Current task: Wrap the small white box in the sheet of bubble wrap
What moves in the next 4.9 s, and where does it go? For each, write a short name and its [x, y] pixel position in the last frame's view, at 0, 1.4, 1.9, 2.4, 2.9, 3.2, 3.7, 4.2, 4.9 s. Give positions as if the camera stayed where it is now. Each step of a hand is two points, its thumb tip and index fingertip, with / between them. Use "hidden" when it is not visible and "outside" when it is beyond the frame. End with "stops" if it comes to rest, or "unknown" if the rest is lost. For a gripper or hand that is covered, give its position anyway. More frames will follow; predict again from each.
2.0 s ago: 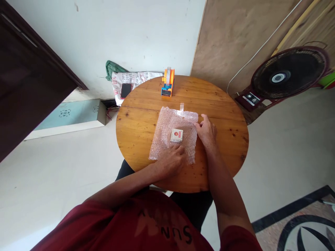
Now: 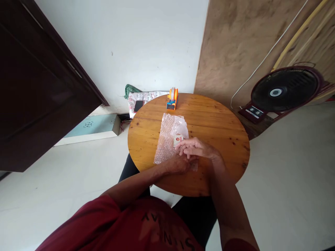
sheet of bubble wrap: [173, 141] [179, 144] [178, 143] [179, 143] [179, 143] [180, 138] stops
small white box: [178, 141] [178, 140] [149, 125] [151, 127] stops
left hand: [190, 162]/[195, 157] [179, 146]/[178, 130] [150, 129]/[146, 117] [152, 131]/[150, 120] [176, 146]/[180, 135] [178, 152]/[179, 136] [188, 141]/[188, 129] [181, 134]/[176, 124] [190, 150]/[191, 135]
right hand: [184, 152]/[175, 150] [192, 131]/[189, 126] [190, 131]/[188, 127] [190, 131]/[188, 128] [190, 131]/[187, 128] [191, 132]/[188, 128] [188, 134]/[189, 128] [192, 132]/[196, 127] [187, 132]/[185, 128]

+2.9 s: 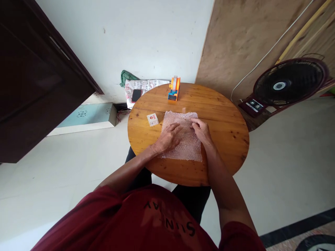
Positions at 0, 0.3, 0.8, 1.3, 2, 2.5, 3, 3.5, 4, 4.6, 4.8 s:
sheet of bubble wrap: [182, 136] [182, 130] [183, 133] [183, 132] [184, 132] [183, 133] [185, 133] [183, 129] [185, 132] stops
left hand: [179, 139]/[182, 128] [180, 144]/[182, 129] [190, 134]/[191, 121] [184, 126]/[178, 116] [192, 143]/[193, 128] [193, 142]/[194, 127] [195, 145]/[197, 130] [185, 130]/[180, 119] [194, 146]/[195, 132] [185, 164]/[190, 149] [175, 176]/[181, 160]
right hand: [193, 124]/[189, 120] [194, 125]/[190, 121] [191, 127]/[191, 120] [194, 125]/[199, 119] [191, 124]/[188, 121] [197, 123]/[199, 120] [200, 124]/[201, 120] [169, 136]/[167, 129] [190, 122]/[189, 118] [189, 123]/[189, 118] [188, 124]/[189, 118]

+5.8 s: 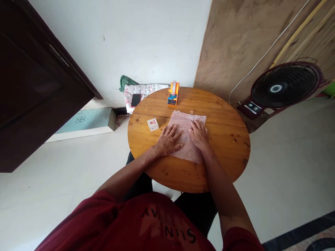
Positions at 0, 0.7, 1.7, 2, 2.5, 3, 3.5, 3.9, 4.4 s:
small white box: [153, 124] [153, 124] [153, 124] [153, 124] [180, 131] [186, 135] stops
left hand: [182, 146]/[181, 132] [185, 129]/[180, 119] [153, 136]/[153, 129] [153, 129]/[149, 115] [179, 137]/[179, 120] [183, 140]/[187, 130] [182, 139]/[188, 130] [178, 156]/[181, 147] [180, 155]/[178, 156]

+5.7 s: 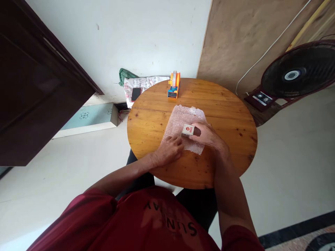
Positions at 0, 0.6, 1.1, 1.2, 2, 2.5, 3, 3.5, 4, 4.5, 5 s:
sheet of bubble wrap: [185, 130] [188, 124] [187, 122] [187, 122] [187, 123] [187, 125] stops
left hand: [180, 150]/[179, 151] [186, 132]/[186, 134] [187, 128]/[188, 124] [186, 128]/[186, 125] [187, 129]/[185, 129] [186, 131]/[182, 131] [186, 131]/[181, 131] [185, 130]/[184, 128] [186, 131]/[186, 128] [185, 131]/[189, 127] [186, 131]/[189, 128]
right hand: [190, 136]/[189, 130] [193, 130]/[191, 127] [191, 129]/[195, 131] [191, 129]/[195, 131] [192, 129]/[194, 131] [189, 131]/[193, 133] [191, 131]/[194, 133] [191, 131]/[193, 132] [192, 129]/[193, 132] [193, 130]/[194, 134] [189, 131]/[188, 130]

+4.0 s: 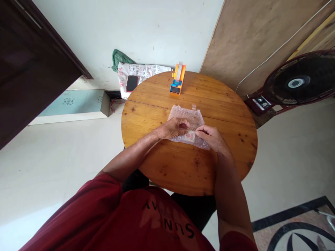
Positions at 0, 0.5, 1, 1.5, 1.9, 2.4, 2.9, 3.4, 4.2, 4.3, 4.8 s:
sheet of bubble wrap: [188, 128] [189, 129] [189, 129] [189, 128] [188, 129] [188, 131] [189, 131] [188, 131] [190, 131] [191, 131] [194, 131]
left hand: [188, 134]/[189, 130] [188, 134]/[192, 130] [190, 134]/[192, 131] [190, 134]/[191, 130] [179, 125]/[176, 122] [179, 131]/[173, 128] [179, 137]/[178, 130] [181, 131]/[177, 125] [179, 134]/[177, 135] [180, 135]/[180, 135] [185, 134]/[185, 134]
right hand: [196, 132]/[196, 135] [197, 134]/[197, 137] [193, 135]/[192, 133] [189, 137]/[188, 137] stops

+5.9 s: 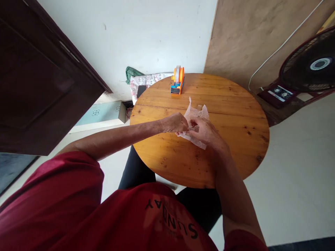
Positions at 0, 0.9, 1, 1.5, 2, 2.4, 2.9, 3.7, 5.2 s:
left hand: [185, 131]/[188, 134] [187, 135]/[190, 134] [188, 136]/[190, 135] stops
right hand: [186, 131]/[191, 128] [198, 129]/[192, 128] [199, 129]/[192, 128] [192, 122]/[194, 128] [197, 123]/[200, 129] [211, 132]/[214, 131] [199, 135]/[200, 132] [199, 134]/[204, 138] [198, 131]/[197, 126]

